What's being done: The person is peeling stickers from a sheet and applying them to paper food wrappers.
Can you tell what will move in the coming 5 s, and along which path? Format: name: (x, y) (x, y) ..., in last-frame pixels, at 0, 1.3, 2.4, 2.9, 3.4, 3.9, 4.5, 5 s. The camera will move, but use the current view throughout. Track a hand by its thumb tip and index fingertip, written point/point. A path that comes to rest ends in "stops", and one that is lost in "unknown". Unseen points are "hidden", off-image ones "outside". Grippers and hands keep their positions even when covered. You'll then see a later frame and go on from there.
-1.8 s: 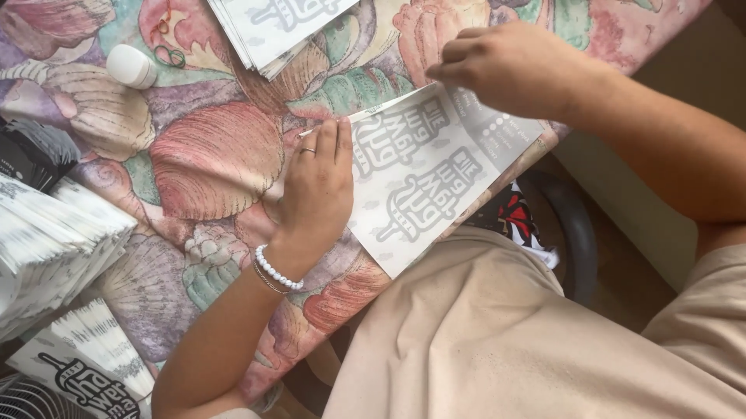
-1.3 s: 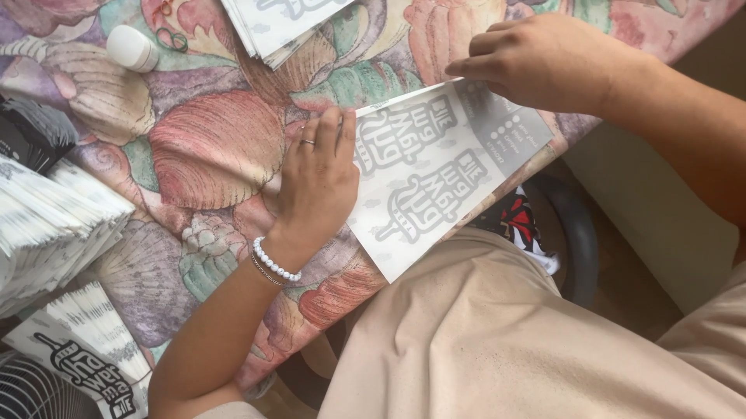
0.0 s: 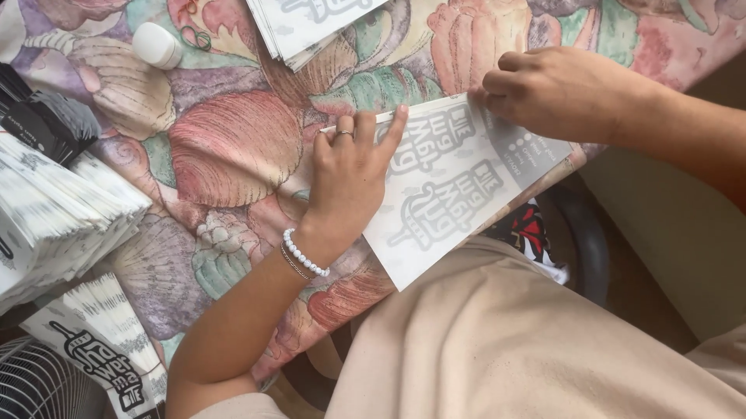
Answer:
printed shawarma paper wrapper: (445, 177) (438, 174) (438, 172) (446, 174) (440, 172) (439, 174) (445, 170) (461, 20)
left hand: (370, 152)/(402, 110) (351, 135)/(372, 113) (392, 149)/(376, 123) (379, 150)/(368, 119) (380, 147)/(380, 111) (380, 145)/(376, 119) (429, 127)/(423, 114) (399, 77)/(402, 64)
right hand: (509, 98)/(493, 99) (490, 103)/(478, 109) (466, 116)/(462, 111) (403, 134)/(396, 132) (465, 118)/(460, 110) (506, 103)/(509, 103) (527, 88)/(542, 43) (552, 52)/outside

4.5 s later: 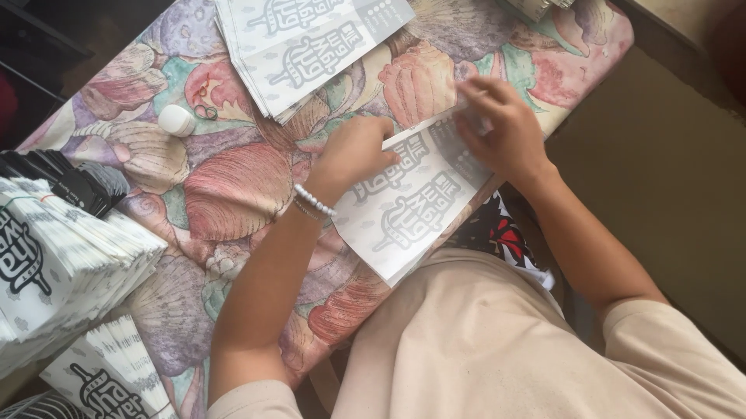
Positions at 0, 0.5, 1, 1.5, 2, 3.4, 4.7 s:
printed shawarma paper wrapper: (414, 186) (391, 68) (427, 110) (415, 112) (411, 122) (418, 135) (421, 137)
left hand: (396, 156)/(389, 147) (358, 109)/(361, 104) (292, 161)/(327, 127) (326, 144)/(326, 132) (319, 148)/(322, 141) (354, 196)/(356, 189) (341, 200)/(356, 194)
right hand: (461, 114)/(462, 82) (451, 77)/(451, 6) (447, 59)/(450, 54) (387, 96)/(396, 93) (395, 200)/(390, 193) (401, 181)/(393, 177) (455, 151)/(446, 149)

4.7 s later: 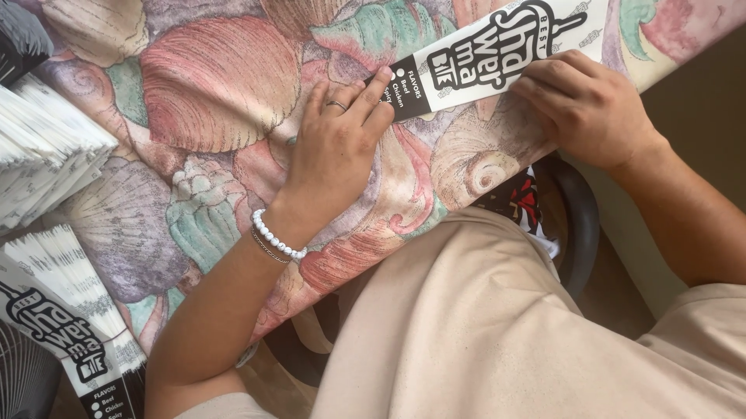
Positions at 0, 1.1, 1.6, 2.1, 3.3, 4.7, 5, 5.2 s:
left hand: (362, 126)/(383, 122) (384, 119)/(399, 119) (378, 126)/(421, 114) (375, 126)/(422, 111) (386, 127)/(450, 99) (404, 124)/(462, 86) (417, 125)/(473, 84) (419, 121)/(464, 87)
right hand: (524, 88)/(513, 83) (508, 92)/(502, 88) (482, 102)/(469, 93) (514, 89)/(503, 84) (522, 76)/(506, 71) (509, 34)/(475, 12) (570, 55)/(544, 38) (514, 106)/(512, 78)

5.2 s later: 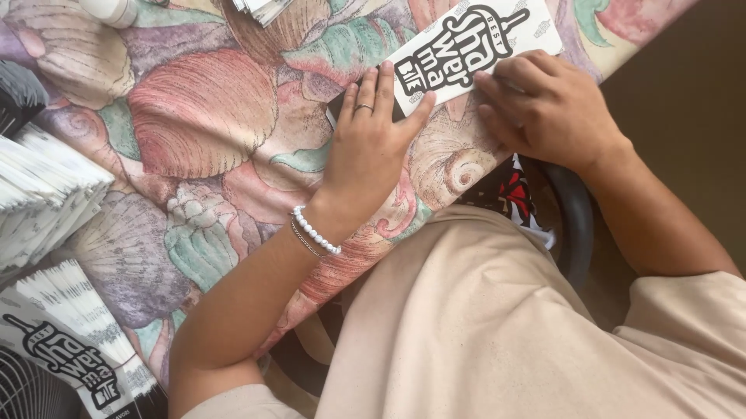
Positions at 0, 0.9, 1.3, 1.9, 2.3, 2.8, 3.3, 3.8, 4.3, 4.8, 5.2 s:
printed shawarma paper wrapper: (452, 61) (453, 57) (453, 57) (451, 56) (455, 51) (405, 24) outside hidden hidden hidden hidden
left hand: (395, 128)/(433, 92) (396, 116)/(402, 107) (389, 118)/(399, 107) (379, 107)/(381, 87) (381, 90)/(380, 70) (312, 45)/(315, 42) outside outside outside outside outside
right hand: (482, 105)/(478, 78) (507, 68)/(506, 72) (507, 76)/(509, 77) (487, 4)/outside (467, 4)/outside unknown

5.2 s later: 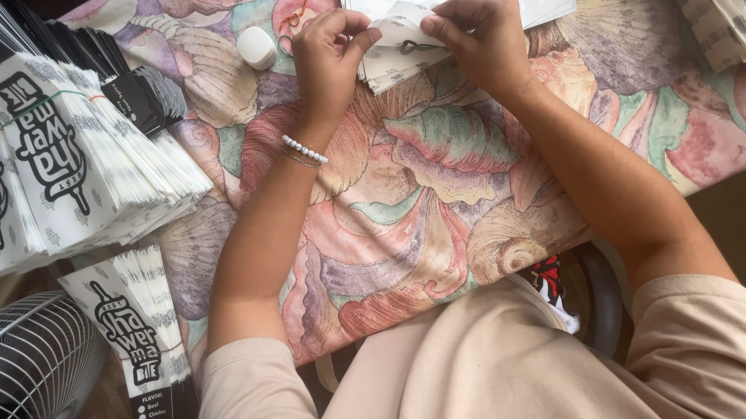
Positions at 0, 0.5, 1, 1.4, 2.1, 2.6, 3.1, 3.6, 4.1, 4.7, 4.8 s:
printed shawarma paper wrapper: (443, 9) (440, 52) (492, 107) (510, 115) (524, 125) (526, 131) (522, 143) (506, 170) (483, 205) stops
left hand: (380, 28)/(372, 30) (359, 55)/(345, 52) (410, 123)/(414, 103) (426, 136)/(427, 113) (434, 145)/(433, 118) (431, 149)/(430, 123) (430, 150)/(433, 130) (446, 193)/(430, 203) (416, 143)/(416, 128) (408, 132)/(408, 129) (408, 133)/(407, 130)
right hand: (414, 24)/(418, 30) (431, 120)/(419, 123) (584, 89)/(623, 42) (601, 104)/(642, 66) (604, 125)/(655, 74) (593, 131)/(619, 103) (614, 121)/(657, 87) (599, 98)/(591, 115) (473, 124)/(469, 135) (488, 133)/(461, 132) (484, 137)/(460, 133)

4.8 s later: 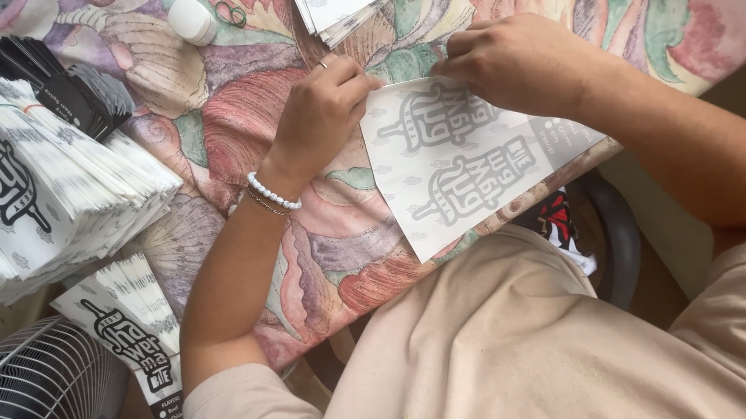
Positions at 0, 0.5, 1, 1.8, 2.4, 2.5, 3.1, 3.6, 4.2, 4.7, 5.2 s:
left hand: (376, 87)/(373, 84) (378, 88)/(371, 96) (369, 86)/(357, 96) (391, 118)/(406, 84) (386, 119)/(416, 76) (392, 121)/(420, 78) (388, 128)/(429, 75) (399, 125)/(442, 80) (419, 121)/(443, 80) (426, 114)/(472, 72) (428, 116)/(469, 73)
right hand: (461, 76)/(435, 77) (471, 75)/(413, 85) (457, 68)/(400, 81) (512, 66)/(466, 69) (563, 67)/(499, 65) (572, 60)/(502, 58) (569, 72)/(496, 68) (559, 78)/(498, 72) (581, 69)/(525, 65) (572, 73)/(523, 73) (597, 63)/(567, 57)

